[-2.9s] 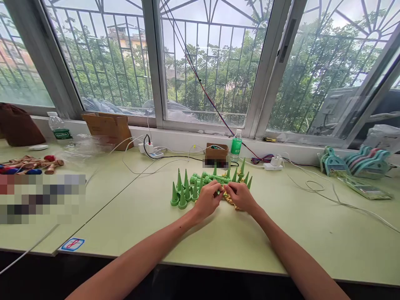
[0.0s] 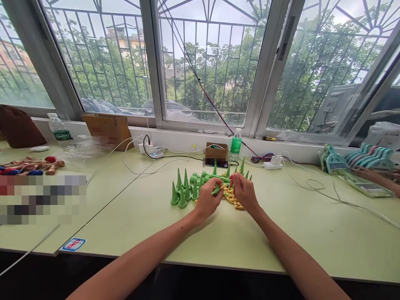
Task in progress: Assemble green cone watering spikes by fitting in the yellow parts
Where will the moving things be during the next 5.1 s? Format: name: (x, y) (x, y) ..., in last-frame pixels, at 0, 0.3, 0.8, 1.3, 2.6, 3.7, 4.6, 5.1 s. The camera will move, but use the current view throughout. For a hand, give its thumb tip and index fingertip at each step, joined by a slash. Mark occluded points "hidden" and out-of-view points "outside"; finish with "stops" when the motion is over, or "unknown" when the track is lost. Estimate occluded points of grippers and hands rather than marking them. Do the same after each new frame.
green cone watering spike: (216, 191) (217, 191) (218, 192) (217, 192) (220, 187) hidden (256, 181) (253, 184)
right hand: (235, 176)/(230, 183) (234, 175)/(229, 182) (231, 176)/(226, 182) (230, 177)/(226, 184) (224, 182)/(222, 178) (253, 169)/(254, 167) (261, 167)/(261, 167) (256, 170)/(256, 169)

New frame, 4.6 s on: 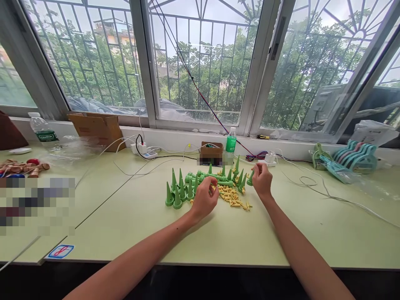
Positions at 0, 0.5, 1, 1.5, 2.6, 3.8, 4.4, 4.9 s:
green cone watering spike: hidden hidden hidden hidden hidden (222, 181) (220, 186) (221, 191)
left hand: (218, 188)/(218, 186) (218, 189)/(219, 186) (218, 189)/(219, 187) (217, 188)/(218, 183) (219, 200)/(223, 202) (219, 191)/(221, 192) (221, 191)/(221, 184) (221, 197)/(221, 198)
right hand: (255, 165)/(255, 166) (250, 168)/(250, 168) (250, 168)/(249, 168) (248, 167)/(248, 170) (218, 191)/(218, 195) (227, 177)/(225, 179) (229, 176)/(228, 174) (223, 182)/(222, 179)

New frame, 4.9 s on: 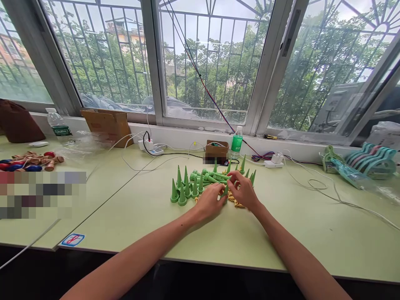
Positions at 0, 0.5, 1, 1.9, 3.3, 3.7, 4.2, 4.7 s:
left hand: (226, 195)/(225, 197) (226, 196)/(221, 198) (223, 194)/(220, 196) (225, 192)/(220, 197) (225, 190)/(220, 196) (223, 185)/(218, 194) stops
right hand: (228, 181)/(227, 178) (228, 182)/(227, 185) (229, 187)/(225, 187) (227, 190)/(223, 187) (228, 189)/(223, 186) (228, 186)/(224, 184) (227, 188)/(224, 188) (228, 192)/(224, 191)

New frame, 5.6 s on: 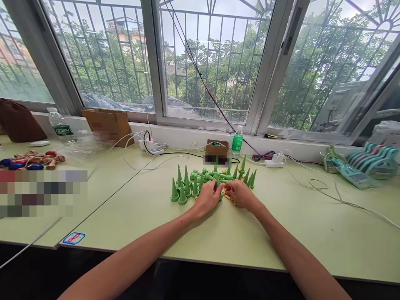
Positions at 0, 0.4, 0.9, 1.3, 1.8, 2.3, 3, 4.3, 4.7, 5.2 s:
green cone watering spike: (221, 193) (220, 193) (220, 188) (219, 185) (219, 186) (219, 188) (218, 186) (217, 181) (220, 181) (220, 187)
left hand: (223, 184)/(217, 193) (222, 182)/(216, 192) (222, 178)/(218, 187) (220, 176)/(217, 182) (220, 176)/(215, 186) (220, 177)/(215, 188) (223, 179)/(215, 188) (226, 182)/(224, 184) (219, 184)/(220, 175) (221, 177)/(222, 185)
right hand: (229, 191)/(227, 195) (228, 188)/(226, 191) (228, 180)/(224, 181) (226, 183)/(223, 181) (225, 184)/(222, 182) (225, 183)/(223, 182) (225, 183)/(222, 185) (225, 181)/(230, 193) (227, 177)/(232, 188) (227, 179)/(230, 186)

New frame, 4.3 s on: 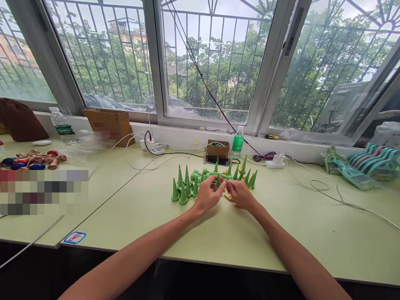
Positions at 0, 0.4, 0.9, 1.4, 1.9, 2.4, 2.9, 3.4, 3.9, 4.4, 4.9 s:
green cone watering spike: (218, 182) (221, 182) (221, 187) (222, 184) (224, 177) (224, 182) (223, 176) (225, 182) (225, 187) (224, 185) (224, 183)
left hand: (226, 183)/(225, 184) (219, 184)/(221, 175) (222, 177)/(222, 185) (225, 180)/(223, 183) (222, 178)/(221, 181) (223, 178)/(223, 184) (226, 183)/(224, 181) (222, 178)/(220, 179) (225, 180)/(223, 185) (226, 182)/(224, 182) (227, 183)/(224, 181)
right hand: (226, 181)/(231, 193) (228, 178)/(233, 188) (228, 179)/(231, 186) (230, 177)/(235, 189) (232, 175)/(234, 186) (227, 180)/(229, 186) (230, 177)/(236, 189) (231, 175)/(232, 184) (230, 177)/(231, 185) (230, 177)/(236, 188) (230, 176)/(238, 188)

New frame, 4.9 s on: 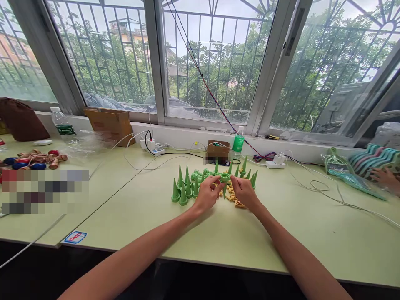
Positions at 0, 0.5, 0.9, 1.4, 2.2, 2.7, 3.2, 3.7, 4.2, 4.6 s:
left hand: (227, 183)/(225, 181) (221, 177)/(222, 183) (224, 179)/(224, 186) (226, 183)/(225, 179) (224, 178)/(223, 188) (227, 181)/(225, 186) (226, 184)/(224, 176) (219, 175)/(221, 186) (224, 179)/(223, 187) (229, 185)/(225, 181)

